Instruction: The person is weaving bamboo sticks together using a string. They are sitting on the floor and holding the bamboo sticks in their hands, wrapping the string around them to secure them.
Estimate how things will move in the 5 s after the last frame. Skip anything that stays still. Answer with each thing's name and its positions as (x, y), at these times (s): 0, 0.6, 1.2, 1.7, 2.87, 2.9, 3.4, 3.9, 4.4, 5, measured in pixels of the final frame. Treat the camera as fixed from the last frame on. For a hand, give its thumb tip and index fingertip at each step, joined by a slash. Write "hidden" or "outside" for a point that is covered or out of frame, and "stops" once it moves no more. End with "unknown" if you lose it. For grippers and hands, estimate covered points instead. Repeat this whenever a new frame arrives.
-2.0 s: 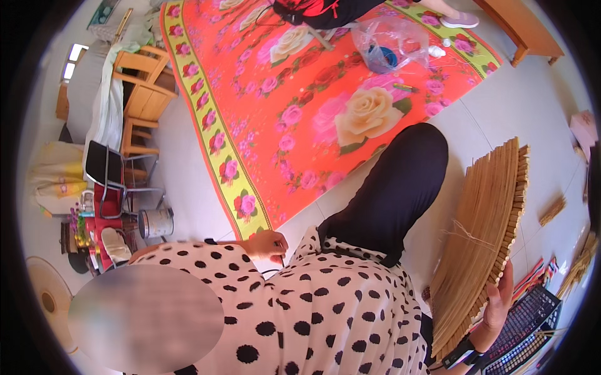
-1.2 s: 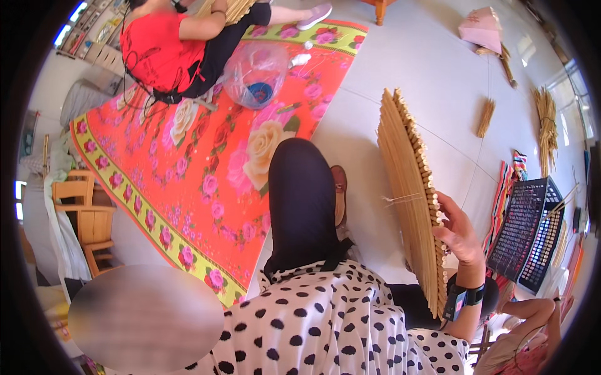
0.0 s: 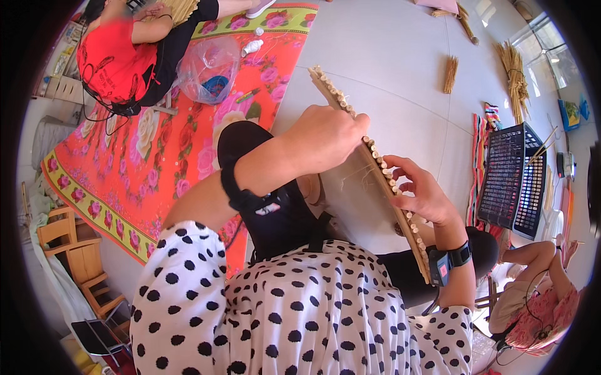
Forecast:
woven bamboo stick panel: (377, 171) (364, 152) (372, 136) (376, 130) (379, 136) (379, 136) (376, 139) (381, 163) (447, 175) (439, 180)
white string with needle: (357, 173) (345, 193) (338, 179) (337, 169) (359, 165) (359, 165) hidden hidden hidden hidden
left hand: (356, 135)/(351, 130) (338, 195)/(340, 196) (334, 182)/(338, 180) (334, 176)/(340, 173) (347, 168)/(352, 160) (349, 165)/(354, 162) (330, 158)/(335, 134) (346, 118)/(349, 110) (404, 177)/(402, 168) (427, 236)/(438, 227)
right hand: (392, 201)/(384, 162) (380, 221)/(375, 172) (385, 217)/(383, 160) (383, 213)/(385, 156) (376, 211)/(380, 160) (376, 210)/(379, 160) (367, 202)/(373, 161) (401, 292)/(398, 255) (434, 163)/(413, 170) (451, 239)/(450, 232)

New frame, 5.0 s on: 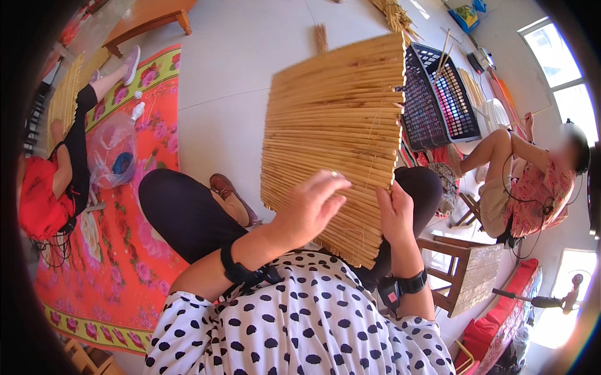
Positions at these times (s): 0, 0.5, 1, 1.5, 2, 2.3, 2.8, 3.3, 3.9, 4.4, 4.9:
woven bamboo stick panel: (333, 141) (334, 117) (331, 142) (334, 150) (318, 143) (325, 154) (319, 144) (324, 161) (327, 164) (337, 157) (341, 160)
white string with needle: hidden hidden (367, 145) (367, 156) (352, 148) (354, 147) (356, 146) (297, 124) (264, 167) (338, 161) (241, 116)
left hand: (343, 199)/(348, 184) (354, 182)/(356, 168) (362, 150)/(362, 147) (362, 157)/(360, 156) (347, 146)/(346, 145) (264, 100)/(270, 107) (352, 145)/(342, 156) (230, 91)/(247, 108) (194, 143)/(200, 149) (332, 165)/(331, 161) (131, 74)/(138, 75)
right hand: (379, 187)/(375, 181) (400, 198)/(396, 181) (373, 166)/(378, 177) (375, 154)/(383, 170) (365, 146)/(372, 162) (374, 139)/(382, 159) (364, 149)/(372, 164) (363, 146)/(375, 163) (362, 147)/(367, 160) (359, 153)/(366, 168) (369, 158)/(374, 172)

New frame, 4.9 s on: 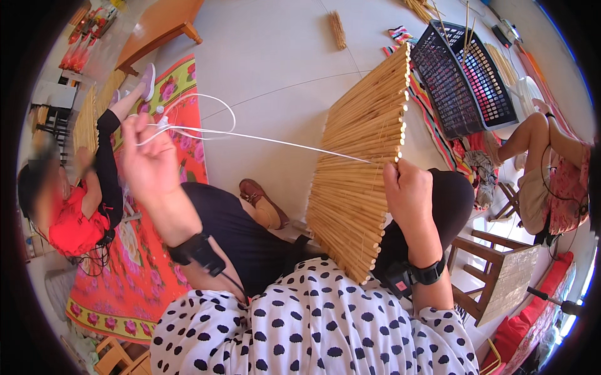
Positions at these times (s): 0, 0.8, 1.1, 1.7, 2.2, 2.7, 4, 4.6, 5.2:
woven bamboo stick panel: (360, 167) (356, 135) (350, 125) (348, 136) (348, 141) (296, 132) (247, 151) (324, 144) (325, 155)
white string with needle: (244, 136) (351, 160) (347, 161) (364, 167) (368, 154) (302, 146) hidden (329, 157) (296, 166)
left hand: (126, 120)/(132, 119) (338, 149)/(341, 163) (327, 135)/(333, 147) (344, 137)/(351, 151) (361, 135)/(363, 153) (278, 127)/(283, 136) (201, 222)/(214, 217) (329, 140)/(336, 154) (277, 151)/(281, 140)
right hand: (390, 164)/(398, 178) (363, 161)/(375, 174) (349, 173)/(363, 176) (372, 170)/(380, 179) (379, 155)/(396, 167) (317, 172)/(327, 158) (245, 248)/(234, 187) (349, 193)/(360, 174) (373, 180)/(380, 165)

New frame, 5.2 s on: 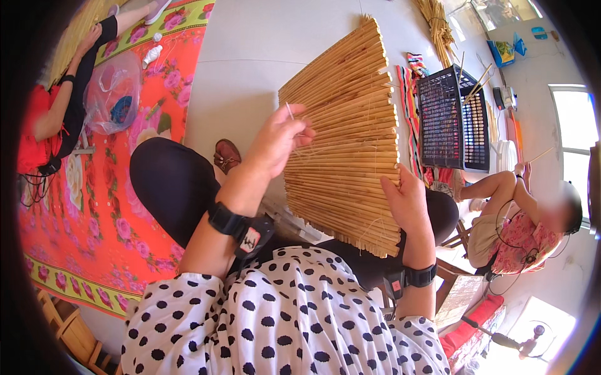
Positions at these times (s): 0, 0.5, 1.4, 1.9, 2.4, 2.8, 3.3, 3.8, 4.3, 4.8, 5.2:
woven bamboo stick panel: (343, 141) (340, 127) (340, 129) (342, 129) (342, 130) (341, 130) (340, 129) (341, 129) (338, 125) (325, 119) (329, 121)
white string with needle: (315, 141) (357, 160) (358, 154) (360, 155) (362, 158) (361, 158) (361, 158) (361, 157) (347, 159) (289, 164) (272, 170)
left hand: (303, 119)/(308, 110) (351, 158)/(344, 162) (352, 163)/(348, 163) (351, 164)/(349, 164) (347, 167)/(350, 162) (345, 166)/(349, 162) (342, 165)/(349, 160) (343, 164)/(348, 160) (332, 163)/(333, 160) (274, 168)/(285, 159) (264, 172)/(272, 165)
right hand: (383, 178)/(390, 168) (385, 166)/(393, 179) (380, 170)/(386, 174) (380, 174)/(386, 175) unknown

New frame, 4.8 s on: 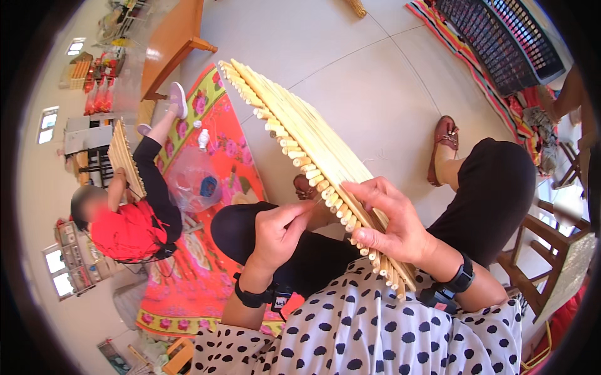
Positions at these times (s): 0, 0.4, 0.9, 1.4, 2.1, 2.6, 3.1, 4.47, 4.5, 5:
white string with needle: (319, 202) (309, 214) hidden hidden hidden hidden hidden hidden hidden hidden
left hand: (307, 213)/(312, 202) (302, 218)/(305, 210) (307, 218)/(309, 213) (304, 215)/(305, 210) (311, 212)/(311, 207) (314, 208)/(315, 204) (312, 206)/(316, 202) (320, 193)/(318, 177) (320, 193)/(317, 176) (255, 139)/(264, 107)
right hand: (352, 237)/(348, 186) (352, 252)/(346, 200) (354, 253)/(346, 198) (352, 247)/(347, 194) (357, 248)/(349, 196) (357, 247)/(349, 195) (356, 246)/(348, 192) (352, 243)/(344, 191) (353, 242)/(344, 191) (358, 222)/(354, 183)

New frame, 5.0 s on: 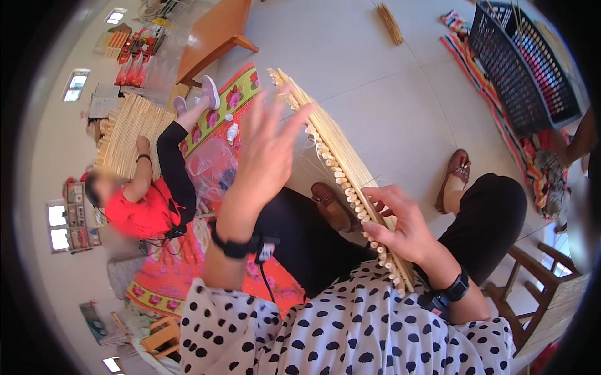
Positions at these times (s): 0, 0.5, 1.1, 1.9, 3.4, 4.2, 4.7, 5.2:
woven bamboo stick panel: (340, 169) (345, 172) (424, 109) (398, 176) (372, 176) (379, 166) (375, 172) (393, 169)
white string with needle: hidden (310, 164) (352, 144) (407, 120) (360, 129) (333, 147) (304, 136) (301, 149)
left hand: (290, 143)/(303, 119) (292, 148)/(286, 144) (392, 190)/(382, 176) (409, 126)/(408, 122) (346, 144)/(345, 144) (289, 166)/(280, 165) (270, 121)/(279, 118) (214, 156)/(219, 151)
right hand: (365, 227)/(367, 194) (440, 239)/(436, 231) (400, 119)/(417, 117) (418, 150)/(428, 141) (365, 150)/(381, 149) (386, 140)/(403, 140) (374, 140)/(395, 137) (395, 132)/(414, 128)

